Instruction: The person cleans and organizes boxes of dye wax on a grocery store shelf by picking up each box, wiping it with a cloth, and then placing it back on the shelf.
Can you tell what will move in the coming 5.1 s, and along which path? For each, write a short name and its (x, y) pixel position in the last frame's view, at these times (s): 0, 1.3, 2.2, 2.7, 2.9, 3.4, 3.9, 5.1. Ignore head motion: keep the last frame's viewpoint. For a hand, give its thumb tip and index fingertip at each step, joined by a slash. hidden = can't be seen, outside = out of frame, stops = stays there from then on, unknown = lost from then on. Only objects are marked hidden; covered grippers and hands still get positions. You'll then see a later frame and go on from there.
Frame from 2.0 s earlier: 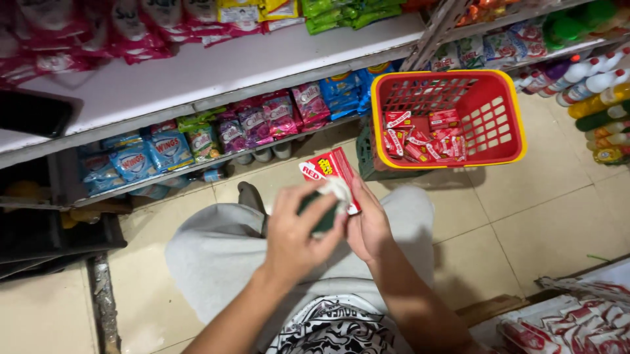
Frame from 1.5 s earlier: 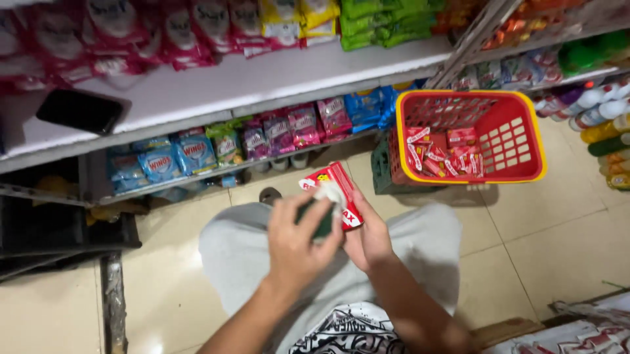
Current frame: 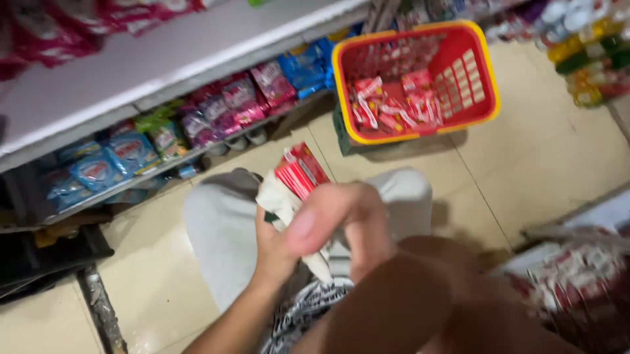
red dye wax box: (303, 174) (360, 202) (343, 192) (334, 192) (339, 205) (354, 187) (336, 181) (359, 185)
white and dark green wiping cloth: (282, 208) (314, 196) (337, 206) (318, 215) (299, 202) (346, 232) (337, 233) (325, 216)
left hand: (308, 211)/(293, 181) (331, 207)/(325, 178) (348, 224)/(347, 190) (330, 226)/(324, 196) (316, 212)/(307, 182) (352, 255)/(364, 218) (347, 245)/(347, 213) (343, 226)/(332, 201)

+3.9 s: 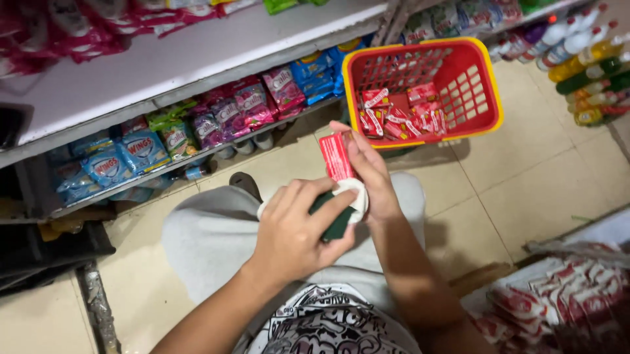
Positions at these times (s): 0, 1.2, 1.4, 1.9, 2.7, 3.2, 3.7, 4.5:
red dye wax box: (340, 165) (362, 168) (357, 168) (345, 164) (333, 160) (363, 177) (355, 174) (355, 189)
white and dark green wiping cloth: (340, 207) (329, 193) (316, 168) (316, 173) (329, 187) (341, 173) (304, 193) (312, 194)
left hand: (348, 221)/(350, 188) (345, 204)/(336, 178) (334, 180)/(326, 147) (333, 187)/(327, 154) (346, 199)/(337, 163) (357, 189)/(352, 147) (321, 192)/(312, 165) (326, 202)/(319, 175)
right hand: (354, 143)/(335, 126) (370, 158)/(364, 124) (372, 162)/(364, 120) (369, 146)/(340, 123) (371, 143)/(331, 124) (413, 181)/(363, 122) (371, 195)/(378, 132) (345, 209)/(356, 156)

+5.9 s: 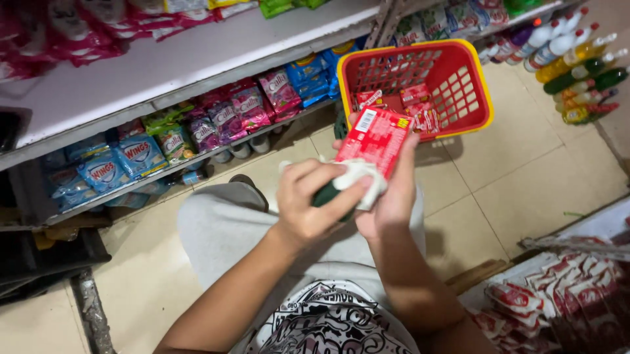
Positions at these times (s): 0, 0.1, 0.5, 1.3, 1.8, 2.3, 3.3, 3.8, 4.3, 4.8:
red dye wax box: (374, 146) (376, 143) (330, 138) (355, 163) (338, 144) (304, 146) outside outside hidden hidden
white and dark green wiping cloth: (348, 187) (320, 177) (296, 180) (316, 160) (294, 171) (290, 221) hidden hidden (305, 199) (314, 217)
left hand: (364, 201)/(364, 179) (345, 189)/(336, 169) (323, 192)/(310, 169) (331, 166)/(328, 134) (317, 175)/(301, 152) (280, 190)/(301, 141) unknown
right hand: (420, 139)/(367, 118) (423, 134)/(370, 103) (372, 119)/(319, 96) (380, 122)/(333, 116) (378, 136)/(331, 119) (321, 195)/(323, 150) outside outside outside (427, 134)/(427, 134)

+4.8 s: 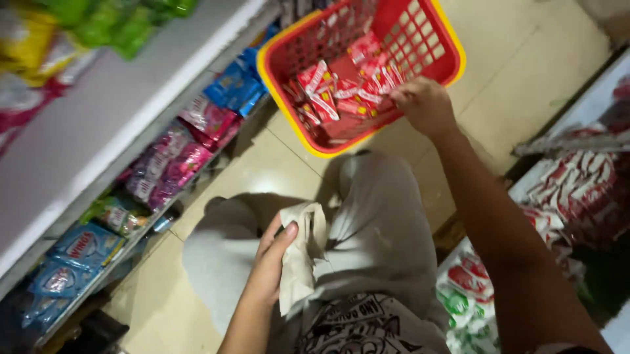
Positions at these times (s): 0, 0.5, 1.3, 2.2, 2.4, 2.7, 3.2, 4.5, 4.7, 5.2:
red dye wax box: hidden (348, 82) (346, 123) (228, 288) (221, 302) (200, 296) (262, 264) (219, 315) (213, 318) (171, 333)
white and dark green wiping cloth: (300, 251) (304, 239) (308, 231) (258, 340) (244, 353) (216, 346) (249, 299) outside outside outside
left hand: (292, 224)/(297, 205) (294, 210)/(297, 200) (301, 211)/(298, 202) (210, 330)/(225, 290) (196, 339)/(206, 295) (174, 328)/(192, 284) (242, 294)/(235, 246) outside outside outside
right hand: (398, 86)/(398, 86) (343, 70)/(351, 56) (352, 139)/(357, 108) outside outside outside (336, 239)/(334, 211) (226, 303)/(191, 267) (215, 305)/(185, 269) (170, 326)/(141, 285)

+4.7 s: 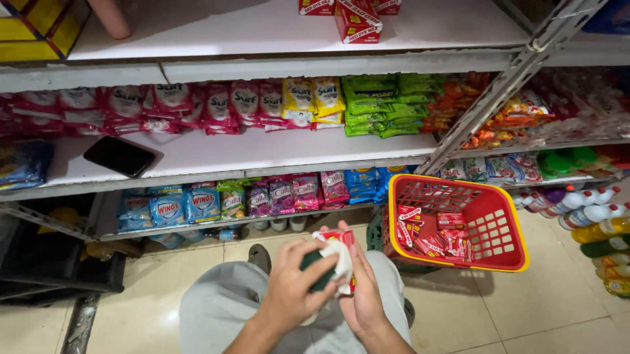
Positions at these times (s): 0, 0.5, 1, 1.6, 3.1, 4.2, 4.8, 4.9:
red dye wax box: (338, 260) (318, 246) (312, 246) (352, 248) (357, 239) (327, 241) (357, 244) (358, 241)
white and dark green wiping cloth: (326, 268) (311, 259) (304, 259) (338, 243) (334, 238) (305, 243) (334, 238) (343, 244)
left hand: (338, 284)/(335, 257) (319, 274)/(319, 247) (313, 272)/(311, 246) (349, 256)/(350, 230) (353, 249)/(343, 224) (321, 243)/(308, 223) (352, 249)/(344, 223) (360, 258)/(353, 231)
right hand: (358, 247)/(343, 224) (338, 235)/(324, 212) (333, 238)/(320, 215) (365, 228)/(350, 209) (378, 226)/(359, 206) (343, 222)/(323, 206) (378, 227)/(355, 209) (383, 229)/(361, 212)

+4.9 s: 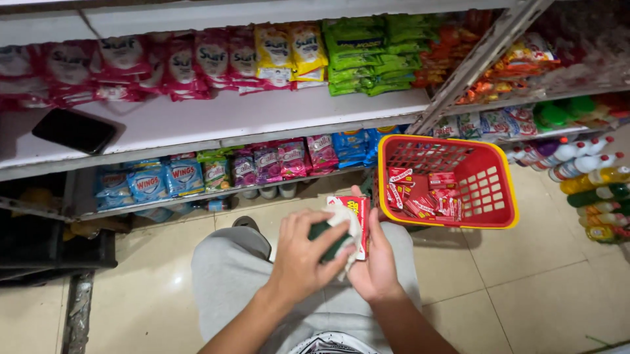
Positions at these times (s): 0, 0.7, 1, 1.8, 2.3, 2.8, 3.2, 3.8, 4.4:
red dye wax box: (349, 226) (321, 228) (323, 237) (340, 233) (351, 236) (332, 240) (310, 210) (319, 208) (325, 199)
white and dark green wiping cloth: (333, 237) (317, 246) (299, 239) (319, 240) (328, 235) (311, 235) (306, 237) (312, 239) (311, 231)
left hand: (351, 251)/(344, 223) (331, 260)/(329, 235) (319, 249)/(313, 226) (337, 252)/(330, 228) (346, 249)/(343, 224) (331, 250)/(326, 223) (320, 251)/(316, 223) (328, 252)/(321, 224) (329, 243)/(323, 214)
right hand: (377, 214)/(354, 194) (346, 213)/(321, 195) (336, 219)/(314, 201) (363, 217)/(331, 205) (371, 219)/(343, 208) (347, 219)/(319, 209) (338, 197)/(305, 188) (345, 196)/(319, 176) (345, 199)/(335, 179)

